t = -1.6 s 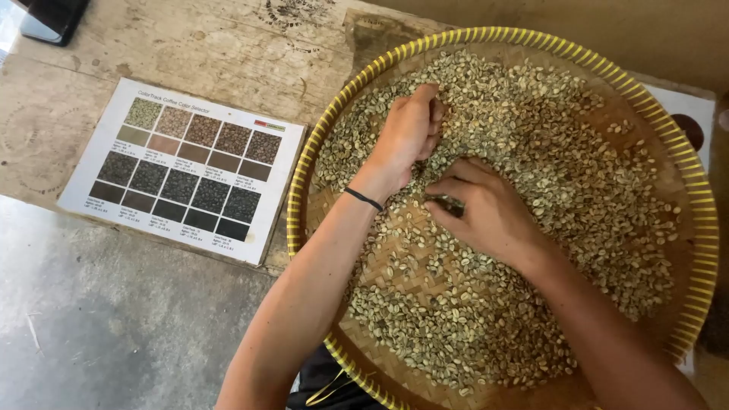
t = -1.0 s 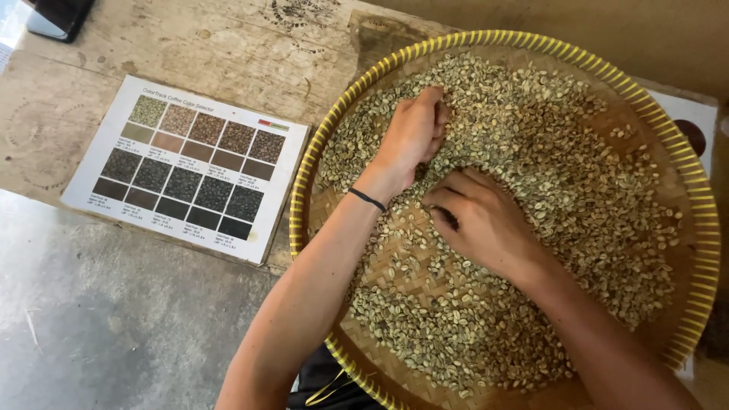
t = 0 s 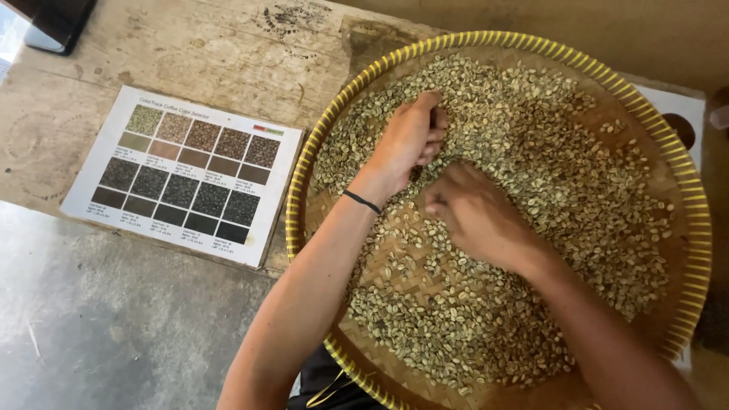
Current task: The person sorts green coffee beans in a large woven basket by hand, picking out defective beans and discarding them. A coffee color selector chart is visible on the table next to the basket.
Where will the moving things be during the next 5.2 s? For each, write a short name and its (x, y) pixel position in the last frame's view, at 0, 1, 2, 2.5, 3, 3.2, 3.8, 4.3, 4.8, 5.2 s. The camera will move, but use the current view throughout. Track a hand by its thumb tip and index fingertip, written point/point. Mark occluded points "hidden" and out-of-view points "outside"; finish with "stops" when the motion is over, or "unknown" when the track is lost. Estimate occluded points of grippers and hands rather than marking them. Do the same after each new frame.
small handful of dark defective coffee beans: hidden hidden hidden (440, 147) (452, 145) (458, 143) (502, 183) (541, 217) hidden hidden
left hand: (433, 95)/(444, 125) (437, 96)/(452, 123) (426, 92)/(440, 113) (448, 103)/(473, 126) (447, 101)/(468, 121) (458, 90)/(465, 116) (543, 160)/(569, 143) (556, 204)/(626, 171) (596, 244)/(641, 221) (571, 198)/(578, 157)
right hand: (438, 212)/(435, 212) (490, 159)/(473, 158) (426, 214)/(430, 215) (470, 161)/(473, 160) (531, 127)/(525, 122) (516, 136)/(481, 142) (521, 125)/(485, 115) (570, 179)/(530, 182) outside outside

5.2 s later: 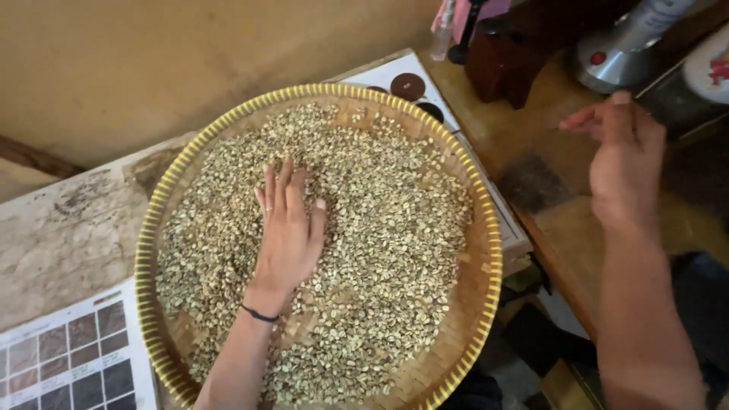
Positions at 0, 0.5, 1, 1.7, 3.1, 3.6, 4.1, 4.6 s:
single defective coffee bean: hidden hidden hidden hidden (309, 197) (319, 177) hidden hidden
left hand: (318, 201)/(306, 170) (286, 195)/(256, 169) (271, 202)/(257, 174) (271, 207)/(255, 180) (306, 204)/(314, 196) (310, 212)/(311, 187) (344, 231)/(339, 194) (337, 226)/(339, 195)
right hand: (623, 95)/(579, 122) (473, 132)/(465, 111) (334, 179)/(336, 143) (337, 185)/(331, 172) (312, 197)/(310, 194) (318, 178)/(317, 173) (482, 148)/(487, 142) (519, 163)/(505, 150)

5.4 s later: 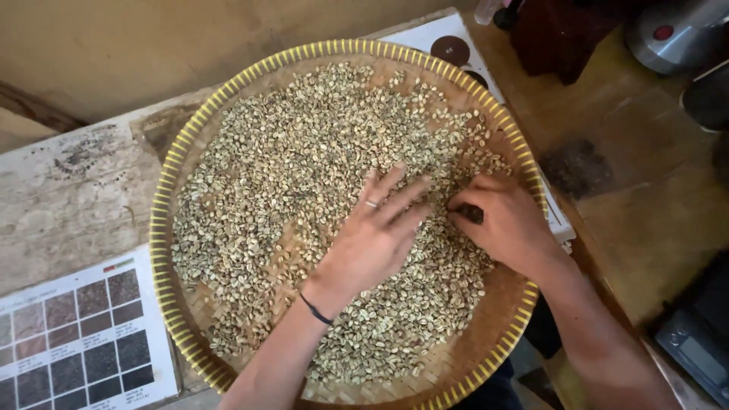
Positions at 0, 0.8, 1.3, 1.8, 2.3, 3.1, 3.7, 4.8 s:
left hand: (416, 228)/(436, 208) (442, 229)/(447, 216) (440, 204)/(446, 204) (436, 200)/(438, 198) (407, 195)/(411, 192) (401, 206)/(404, 204) (414, 210)/(421, 204) (440, 218)/(442, 223)
right hand: (455, 216)/(453, 205) (463, 206)/(466, 201) (479, 198)/(481, 188) (479, 191)/(474, 184) (466, 192)/(462, 185) (446, 213)/(444, 208) (456, 210)/(457, 198) (443, 227)/(440, 229)

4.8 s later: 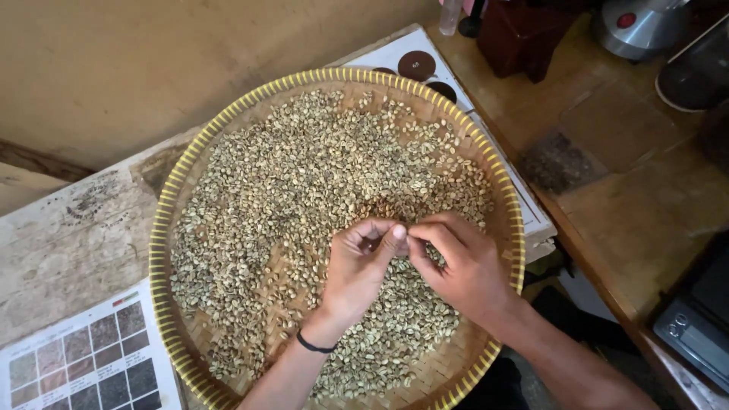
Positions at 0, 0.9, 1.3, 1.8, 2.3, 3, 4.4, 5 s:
left hand: (407, 229)/(411, 233) (402, 239)/(412, 207) (330, 212)/(329, 191) (298, 204)/(258, 174) (235, 198)/(245, 181) (232, 195)/(237, 180) (304, 218)/(314, 209) (340, 237)/(343, 231)
right hand: (414, 237)/(409, 239) (577, 152)/(584, 142) (619, 120)/(618, 115) (358, 191)/(355, 145) (282, 205)/(261, 175) (347, 202)/(330, 206) (368, 221)/(364, 224) (376, 229)/(370, 224)

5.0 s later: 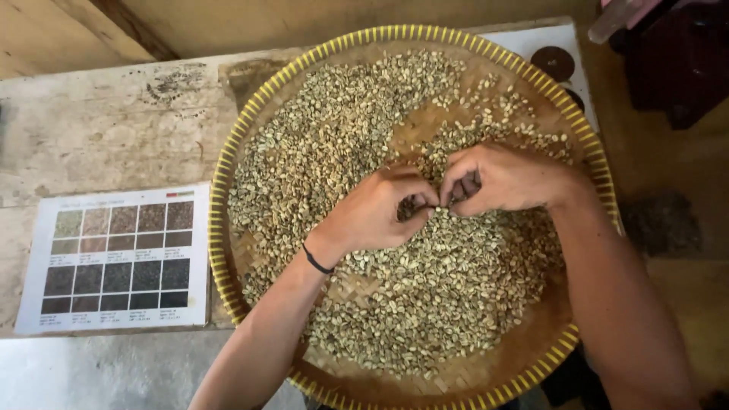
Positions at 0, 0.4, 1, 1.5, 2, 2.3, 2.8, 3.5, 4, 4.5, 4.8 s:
small handful of dark defective coffee beans: hidden hidden hidden hidden hidden hidden hidden (378, 172) (363, 165) (349, 158) (359, 166)
left hand: (431, 214)/(435, 209) (428, 211)/(432, 204) (434, 186)/(445, 179) (371, 147)/(381, 159) (380, 139)/(380, 150) (393, 143)/(398, 152) (404, 151)/(417, 146) (375, 147)/(391, 152) (341, 129)/(345, 143) (335, 128)/(350, 128) (349, 122)/(386, 127)
right hand: (460, 218)/(453, 210) (456, 205)/(448, 200) (445, 183)/(441, 185) (464, 155)/(453, 144) (454, 180)/(454, 175) (448, 161)/(442, 162) (442, 159)/(436, 160) (420, 149)/(406, 147) (403, 179)/(403, 170) (398, 184)/(401, 179) (397, 157)/(394, 148)

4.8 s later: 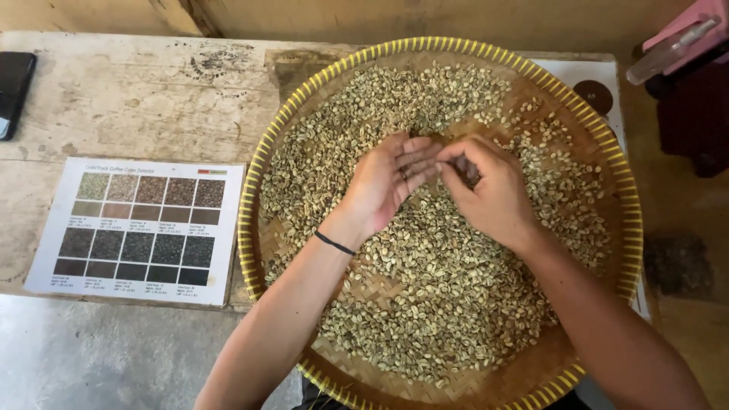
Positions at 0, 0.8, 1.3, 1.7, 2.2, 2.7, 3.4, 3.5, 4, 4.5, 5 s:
small handful of dark defective coffee beans: (401, 174) (401, 172) (400, 171) (395, 168) (389, 165) (381, 162) hidden hidden hidden (388, 166) hidden
left hand: (401, 131)/(432, 140) (366, 121)/(364, 143) (408, 140)/(427, 149) (396, 141)/(397, 161) (360, 121)/(355, 145) (379, 128)/(387, 135) (357, 124)/(352, 149) (356, 122)/(353, 149) (361, 122)/(358, 150) (387, 132)/(404, 139) (367, 123)/(358, 148)
right hand: (439, 170)/(438, 162) (410, 210)/(405, 206) (438, 173)/(437, 172) (418, 186)/(417, 181) (418, 209)/(419, 205) (428, 187)/(430, 186) (468, 143)/(462, 134) (463, 142)/(457, 134) (423, 153)/(419, 148) (428, 144)/(426, 143) (415, 209)/(414, 211)

